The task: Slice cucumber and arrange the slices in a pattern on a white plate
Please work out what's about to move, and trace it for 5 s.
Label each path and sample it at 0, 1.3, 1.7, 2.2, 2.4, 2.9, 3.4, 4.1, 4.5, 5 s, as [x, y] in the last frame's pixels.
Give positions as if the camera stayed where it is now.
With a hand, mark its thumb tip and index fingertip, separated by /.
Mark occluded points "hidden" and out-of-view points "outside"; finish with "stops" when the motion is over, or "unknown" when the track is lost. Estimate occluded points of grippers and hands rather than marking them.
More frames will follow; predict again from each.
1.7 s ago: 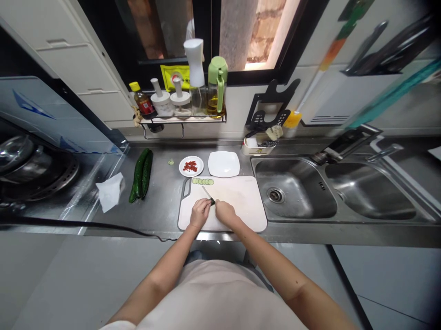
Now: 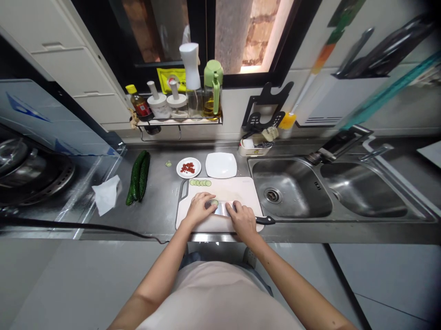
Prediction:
black-handled kitchen knife: [236, 212] [240, 211] [240, 210] [239, 211] [239, 210] [235, 206] [226, 203] [218, 206] stops
thin round cucumber slice: [214, 203] [210, 183] stops
left hand: [216, 205]/[216, 197] [209, 181]/[211, 181] [211, 185]/[210, 182] [212, 184]/[211, 182] [210, 183]/[209, 180] [201, 199]/[203, 198] [206, 203]/[208, 201] [207, 206]/[210, 204] stops
right hand: [232, 212]/[226, 204] [245, 214]/[240, 206] [244, 214]/[240, 206] [245, 213]/[240, 206] [245, 214]/[240, 207] [241, 211]/[239, 206] [232, 210]/[230, 207] [224, 214]/[225, 214] stops

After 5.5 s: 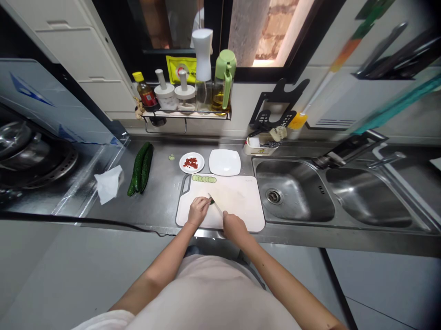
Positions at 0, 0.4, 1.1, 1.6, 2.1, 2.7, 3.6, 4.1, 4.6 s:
black-handled kitchen knife: [218, 207] [218, 206] [217, 206] [214, 201] [217, 206] [214, 202] [217, 206] [211, 198] [211, 197]
right hand: [228, 223]/[224, 219] [229, 222]/[224, 218] [226, 219]/[223, 217] [222, 213]/[219, 211] [226, 218]/[222, 216] [223, 212]/[219, 211] [226, 220]/[223, 218] [220, 210]/[217, 208] [221, 211]/[217, 209]

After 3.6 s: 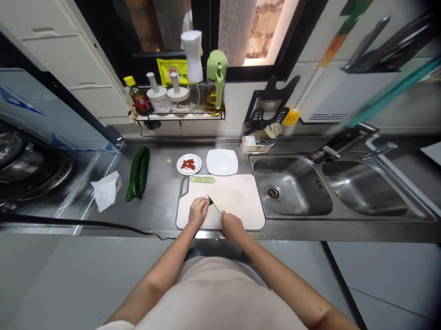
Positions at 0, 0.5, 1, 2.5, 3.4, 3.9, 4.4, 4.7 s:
black-handled kitchen knife: [216, 206] [210, 198] [210, 198] [215, 205] [225, 214] [232, 215] [240, 215] [241, 216]
left hand: [207, 203]/[210, 202] [207, 202]/[210, 202] [207, 202]/[210, 202] [207, 202]/[210, 202] [207, 201]/[208, 199] [202, 196]/[202, 193] [221, 205]/[223, 202] [222, 207]/[224, 206]
right hand: [227, 220]/[223, 218] [220, 210]/[216, 208] [221, 210]/[217, 209] [225, 217]/[222, 215] [235, 227]/[234, 227] [238, 220]/[234, 217] [237, 217]/[232, 209] [239, 217]/[233, 211]

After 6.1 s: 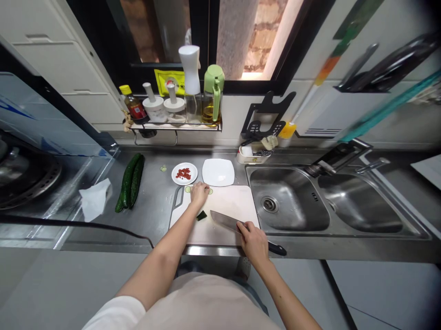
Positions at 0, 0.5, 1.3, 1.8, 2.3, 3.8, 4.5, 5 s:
black-handled kitchen knife: [236, 225] [236, 225] [235, 216] [234, 216] [232, 215] [232, 213] [224, 219] [216, 222]
short dark green cucumber piece: [201, 215] [201, 215] [202, 215] [168, 196] stops
thin round cucumber slice: [210, 191] [210, 191] [210, 190] [210, 190] [210, 190] [206, 207] [202, 208] [202, 210]
left hand: [208, 189]/[209, 189] [211, 191]/[210, 189] [205, 220]/[205, 210] [172, 197]/[168, 191] [171, 197]/[166, 190] [204, 205]/[208, 205] [201, 212]/[201, 207] [199, 209]/[201, 206]
right hand: [242, 231]/[238, 223] [242, 231]/[237, 223] [239, 222]/[238, 220] [238, 221]/[238, 219] [237, 221]/[237, 220] [239, 222]/[239, 221] [232, 227]/[231, 227] [229, 233]/[226, 233]

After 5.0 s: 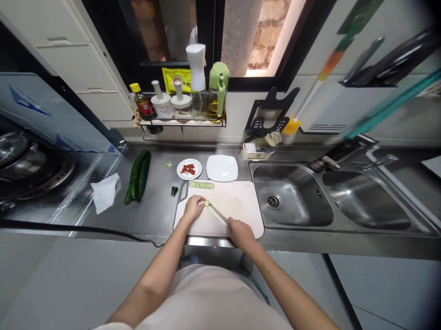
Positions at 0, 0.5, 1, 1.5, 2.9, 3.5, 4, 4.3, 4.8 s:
black-handled kitchen knife: [220, 214] [219, 214] [218, 211] [218, 212] [219, 210] [216, 208] [221, 211] [228, 216] [231, 207]
right hand: [233, 225]/[230, 225] [234, 225]/[230, 224] [232, 222]/[227, 222] [233, 223]/[228, 223] [233, 217]/[229, 218] [230, 213]/[228, 216] [236, 218]/[233, 219] [237, 222]/[237, 224] [236, 218]/[237, 220]

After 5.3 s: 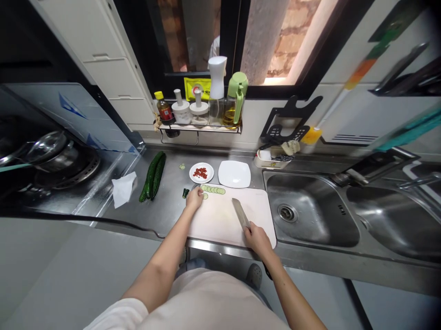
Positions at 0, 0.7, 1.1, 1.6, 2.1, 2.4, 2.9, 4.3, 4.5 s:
black-handled kitchen knife: [241, 215] [240, 215] [240, 216] [240, 216] [237, 216] [236, 218] [229, 223] stops
thin round cucumber slice: [223, 192] [223, 192] [222, 191] [223, 193] [218, 207] stops
left hand: [201, 195]/[203, 192] [202, 193]/[203, 189] [220, 192]/[221, 188] [221, 192]/[223, 192] [216, 208]/[215, 208] stops
right hand: [246, 227]/[247, 229] [246, 227]/[247, 229] [246, 228]/[247, 228] [246, 228]/[247, 229] [245, 228]/[245, 229] [244, 231]/[244, 228] [240, 239]/[238, 236] [238, 234]/[233, 230] [240, 240]/[236, 235]

